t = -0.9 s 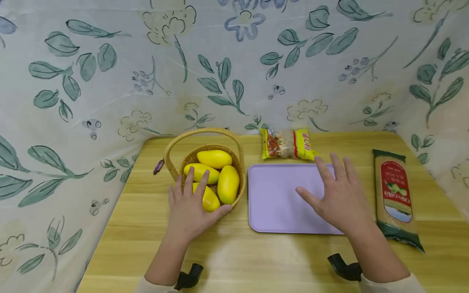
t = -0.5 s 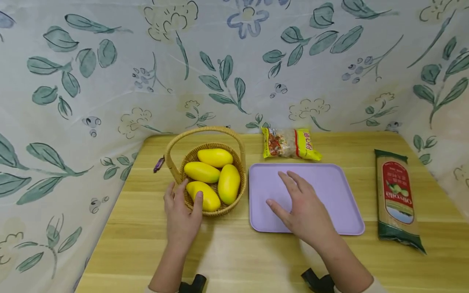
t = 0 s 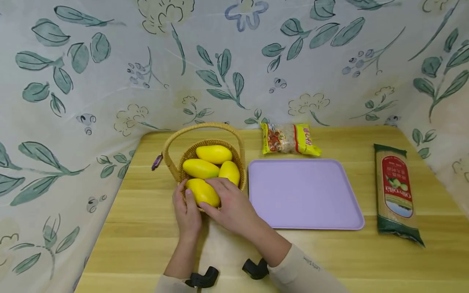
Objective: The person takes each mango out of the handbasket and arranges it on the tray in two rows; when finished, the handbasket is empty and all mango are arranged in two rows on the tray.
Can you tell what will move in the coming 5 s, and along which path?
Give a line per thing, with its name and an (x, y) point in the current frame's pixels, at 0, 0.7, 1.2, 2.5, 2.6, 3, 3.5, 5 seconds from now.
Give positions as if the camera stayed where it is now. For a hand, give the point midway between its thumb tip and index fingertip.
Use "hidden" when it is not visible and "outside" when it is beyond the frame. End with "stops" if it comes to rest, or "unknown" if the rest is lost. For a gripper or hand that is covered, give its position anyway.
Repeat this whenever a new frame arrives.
yellow mango: (203, 193) (201, 192) (200, 192) (222, 196) (226, 206) (254, 215) (264, 170) (258, 169)
right hand: (207, 194) (199, 192) (199, 196) (228, 198) (232, 206) (253, 207) (264, 163) (261, 159)

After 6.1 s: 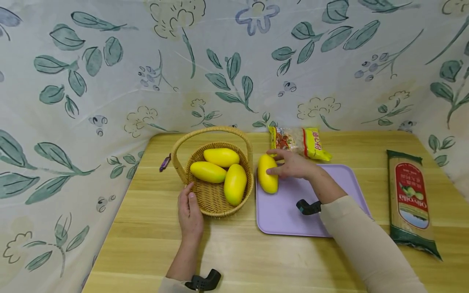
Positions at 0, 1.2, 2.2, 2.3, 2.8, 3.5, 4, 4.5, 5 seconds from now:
yellow mango: (235, 185) (235, 185) (227, 189) (226, 190) (222, 190) (223, 191) (222, 190) (222, 190) (220, 183)
right hand: (270, 162) (251, 190) (220, 179) (220, 179) (217, 178) (220, 177) (219, 180) (219, 180) (219, 174)

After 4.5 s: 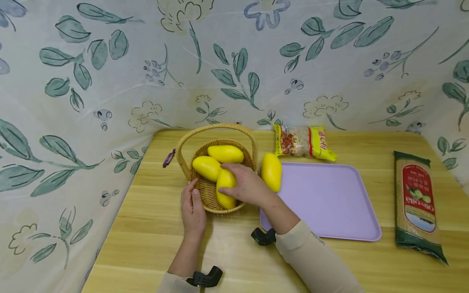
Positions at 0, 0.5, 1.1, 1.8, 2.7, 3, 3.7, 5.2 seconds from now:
yellow mango: (226, 188) (225, 181) (248, 203) (311, 170) (321, 169) (320, 173) (319, 175) (323, 176)
right hand: (223, 178) (223, 172) (243, 194) (315, 157) (329, 155) (329, 160) (327, 163) (325, 153)

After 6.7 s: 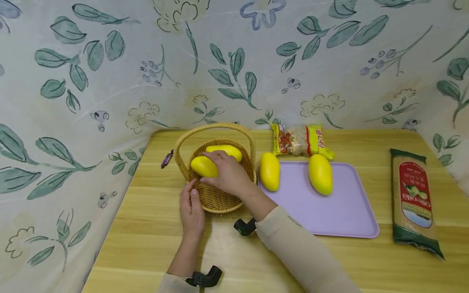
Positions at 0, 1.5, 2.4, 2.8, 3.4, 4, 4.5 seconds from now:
yellow mango: (208, 168) hidden (213, 168) (227, 197) (271, 190) (274, 194) (272, 206)

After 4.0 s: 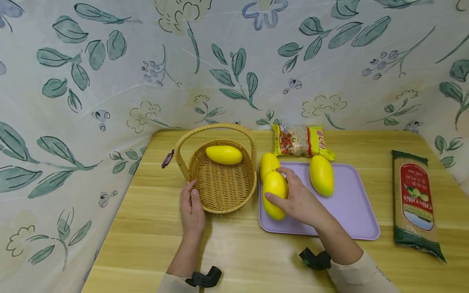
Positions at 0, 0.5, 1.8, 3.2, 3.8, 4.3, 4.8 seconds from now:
yellow mango: (275, 195) (272, 206) (270, 209) (267, 214) stops
yellow mango: (224, 155) (224, 155) (224, 155) (224, 155) (223, 155) (215, 160) (213, 168)
right hand: (275, 182) (272, 193) (269, 197) (230, 201) (214, 159) (215, 155) (212, 165)

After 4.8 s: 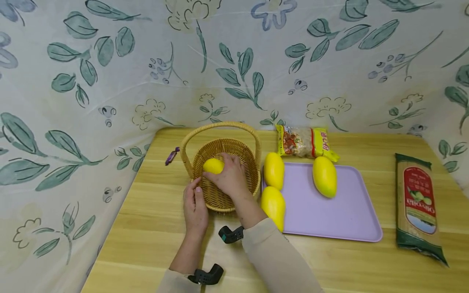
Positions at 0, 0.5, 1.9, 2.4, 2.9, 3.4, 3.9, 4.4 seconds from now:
yellow mango: (217, 167) (219, 166) (234, 204) (293, 199) (324, 197) (327, 210) (330, 213) (332, 216)
right hand: (216, 163) (220, 165) (235, 192) (297, 186) (325, 181) (325, 194) (330, 196) (333, 200)

